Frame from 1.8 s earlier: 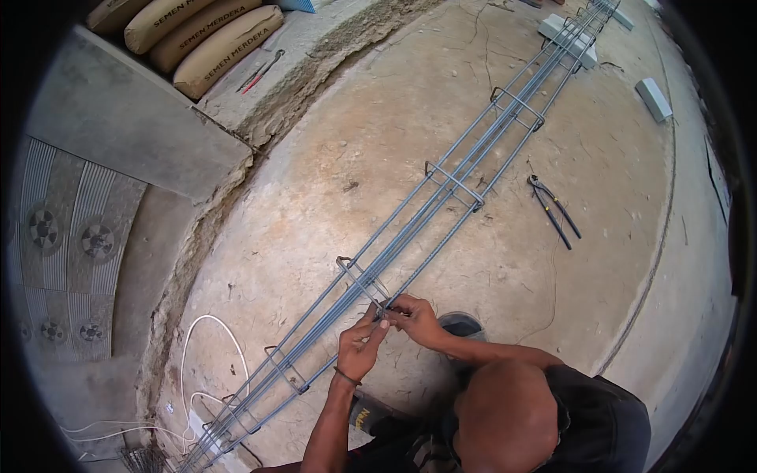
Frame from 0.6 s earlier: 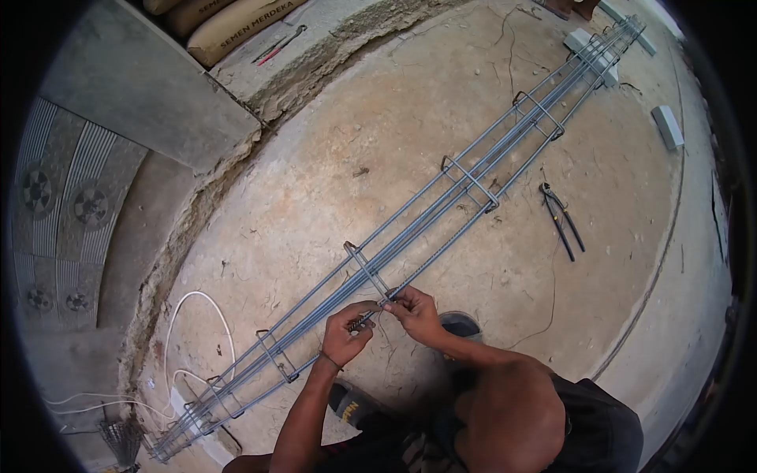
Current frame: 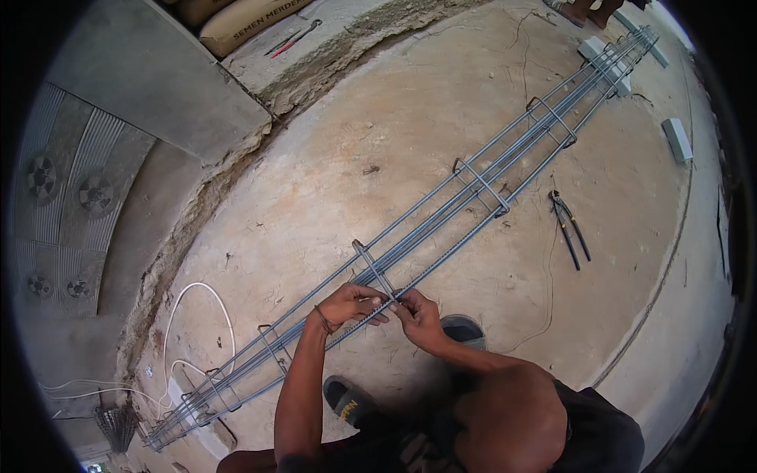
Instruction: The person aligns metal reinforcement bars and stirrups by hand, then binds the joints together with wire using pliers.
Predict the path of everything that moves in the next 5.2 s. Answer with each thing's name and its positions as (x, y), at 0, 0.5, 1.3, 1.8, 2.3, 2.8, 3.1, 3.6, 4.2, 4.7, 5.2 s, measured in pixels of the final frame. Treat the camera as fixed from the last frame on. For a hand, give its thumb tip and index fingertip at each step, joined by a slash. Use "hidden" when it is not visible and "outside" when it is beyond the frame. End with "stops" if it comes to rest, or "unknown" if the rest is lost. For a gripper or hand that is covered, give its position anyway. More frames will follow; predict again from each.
dark-handled tying pliers: (567, 223) (567, 223) (567, 223) (567, 223) (567, 223) (567, 223) (567, 223) (569, 219) (554, 246) (442, 315) (422, 317)
length of thin tie wire: (520, 343) (516, 343) (483, 229) (248, 232) (218, 222) (369, 391) (394, 316) (379, 340) (363, 365) (363, 356) (365, 363)
left hand: (380, 303)/(387, 301) (380, 290)/(384, 288) (399, 312)/(399, 312) (384, 295)/(390, 305) (337, 304)/(356, 314) (443, 304)/(459, 329) (385, 295)/(395, 312) (391, 299)/(402, 295) (397, 309)/(401, 301) (408, 309)/(414, 305) (404, 312)/(422, 308)
right hand: (391, 306)/(391, 301) (393, 306)/(397, 300) (393, 301)/(392, 296) (368, 303)/(376, 280) (407, 306)/(408, 311) (401, 307)/(419, 296) (390, 308)/(403, 322) (545, 244)/(557, 228) (551, 268)/(543, 269) (467, 338)/(455, 331) (446, 356)/(443, 347)

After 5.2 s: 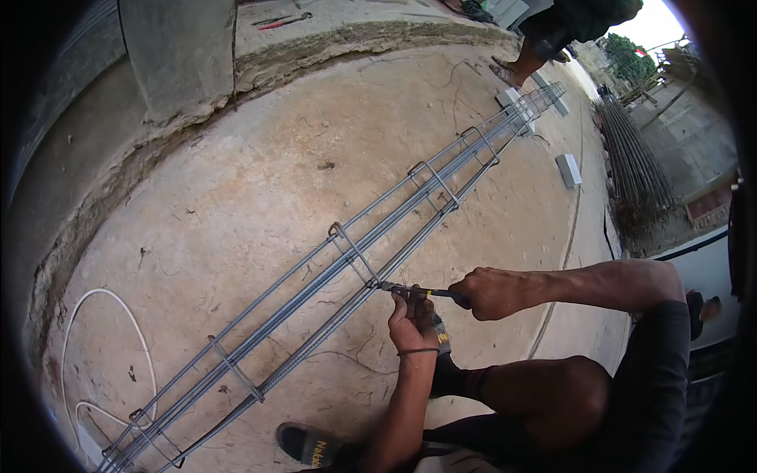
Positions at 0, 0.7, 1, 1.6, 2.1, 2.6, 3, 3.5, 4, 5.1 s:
dark-handled tying pliers: (420, 292) (432, 287) (434, 289) (437, 300) (437, 285) (437, 302) (438, 296) (439, 302) (441, 306) (458, 305)
length of thin tie wire: (355, 361) hidden hidden (400, 291) (433, 272) (468, 250) (495, 233) (541, 202) hidden (427, 289)
left hand: (395, 293)/(409, 289) (415, 265)/(423, 265) (418, 267)/(424, 261) (422, 270)/(427, 271) (411, 263)/(428, 261) (411, 278)/(420, 290) (419, 269)/(427, 283) (421, 278)/(431, 278) (416, 286)/(426, 295) (443, 312)/(444, 286)
right hand: (472, 309)/(459, 308) (475, 303)/(458, 264) (464, 330)/(462, 273) (466, 298)/(473, 296) (476, 303)/(477, 291) (461, 336)/(467, 342) (473, 331)/(477, 304) (469, 325)/(476, 316) (473, 332)/(462, 334) (522, 291)/(521, 285)

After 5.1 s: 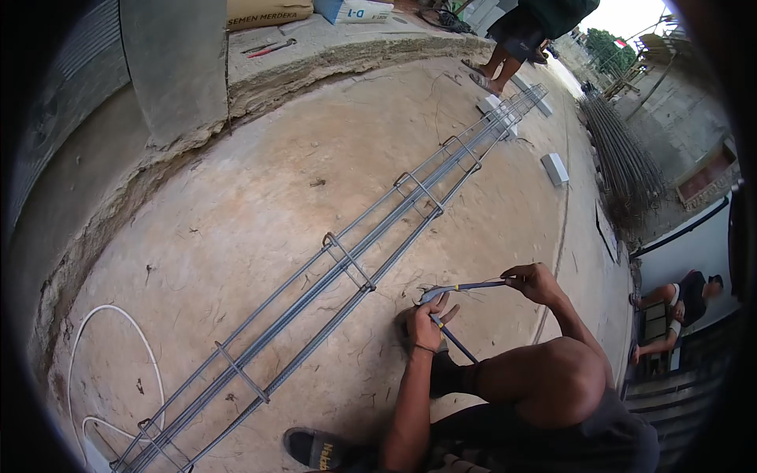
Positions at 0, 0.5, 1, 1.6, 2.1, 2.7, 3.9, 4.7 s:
dark-handled tying pliers: (452, 305) (435, 305) (440, 296) stops
length of thin tie wire: (419, 290) (571, 245) (476, 314) (497, 298) (489, 292) (527, 268) (519, 220) (519, 288)
left hand: (435, 309)/(435, 286) (442, 295)/(412, 284) (415, 262)/(435, 261) (445, 270)/(452, 264) (430, 274)/(435, 276) (477, 314)/(475, 315) (458, 267)/(450, 265) (441, 196)/(442, 195)
right hand: (509, 283)/(507, 278) (597, 250)/(594, 247) (487, 325)/(481, 323) (511, 307)/(506, 302) (502, 307)/(496, 309) (552, 252)/(545, 251) (524, 226)/(516, 230) (449, 203)/(443, 203)

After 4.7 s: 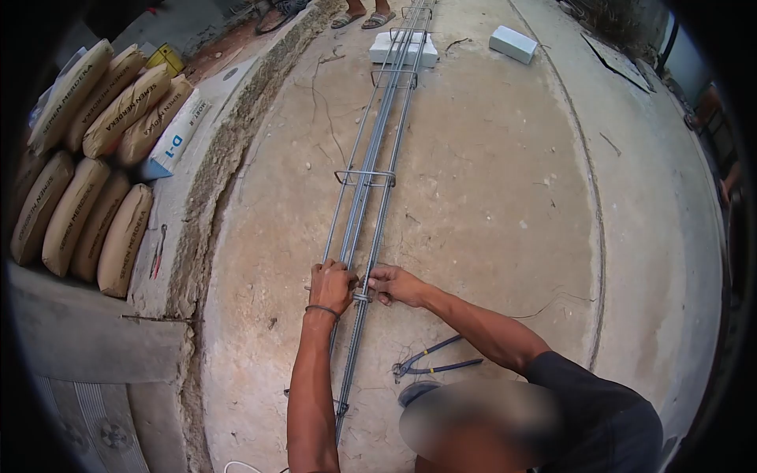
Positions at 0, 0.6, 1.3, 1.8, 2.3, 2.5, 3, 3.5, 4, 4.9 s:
length of thin tie wire: (520, 317) (491, 296) (488, 288) (476, 300) (485, 302) (490, 310) (498, 297) stops
left hand: (350, 286)/(353, 281) (365, 299)/(365, 301) (375, 325)/(370, 310) (354, 307)/(357, 300) (356, 301)/(356, 302) (348, 299)/(347, 297) (363, 302)/(350, 297) (355, 308)/(369, 299) (371, 302)/(374, 308) (363, 311)/(372, 308)
right hand: (368, 279)/(363, 283) (372, 306)/(369, 300) (375, 306)/(371, 299) (369, 303)/(372, 294) (370, 302)/(373, 296) (371, 305)/(377, 300) (390, 300)/(389, 300) (378, 329)/(375, 327) (367, 298)/(374, 306) (370, 311)/(379, 302)

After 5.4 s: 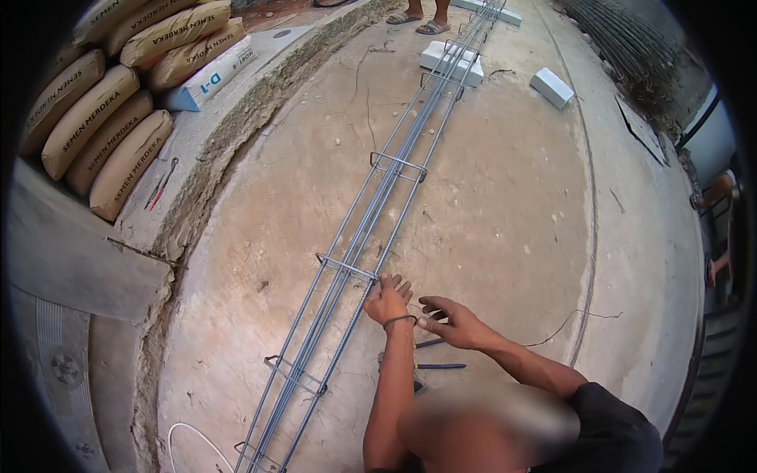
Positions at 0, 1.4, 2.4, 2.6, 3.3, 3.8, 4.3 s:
dark-handled tying pliers: (423, 356) (426, 273) (410, 265) (405, 265) (413, 276) (413, 282) (428, 289)
length of thin tie wire: (526, 344) (454, 348) (454, 349) (451, 348) (459, 345) (457, 347) (524, 313)
left hand: (385, 274)/(390, 275) (391, 285)/(393, 279) (391, 287)/(388, 279) (390, 287)/(388, 279) (392, 287)/(400, 280) (392, 288)/(397, 281) (394, 262)/(400, 274)
right hand: (425, 318)/(426, 301) (456, 280)/(436, 275) (438, 272)/(418, 275) (424, 281)/(410, 280) (440, 282)/(425, 271) (442, 293)/(426, 286) (446, 307)/(434, 267)

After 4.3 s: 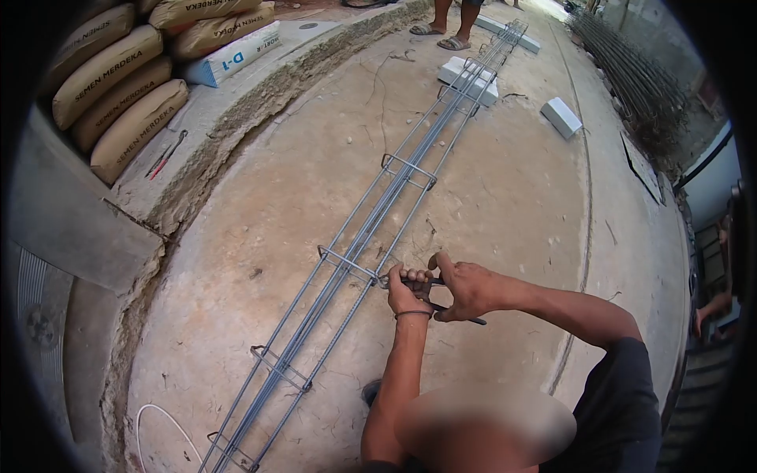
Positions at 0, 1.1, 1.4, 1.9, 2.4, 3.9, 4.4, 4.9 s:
dark-handled tying pliers: (431, 293) (426, 302) (426, 285) (425, 292) (421, 311) (418, 318) (378, 334) outside
length of thin tie wire: (520, 325) (506, 326) (544, 308) (529, 318) (513, 328) (322, 375) outside outside
left hand: (397, 264)/(402, 276) (408, 272)/(411, 287) (414, 258)/(420, 268) (415, 267)/(424, 269) (405, 287)/(409, 286) (292, 344)/(301, 341) (170, 462)/(173, 452) outside/(171, 471)
right hand: (446, 312)/(439, 271) (435, 329)/(444, 328) (456, 296)/(455, 276) (456, 312)/(461, 295) (458, 330)/(455, 322) (414, 338)/(420, 308) (398, 352)/(402, 340) outside

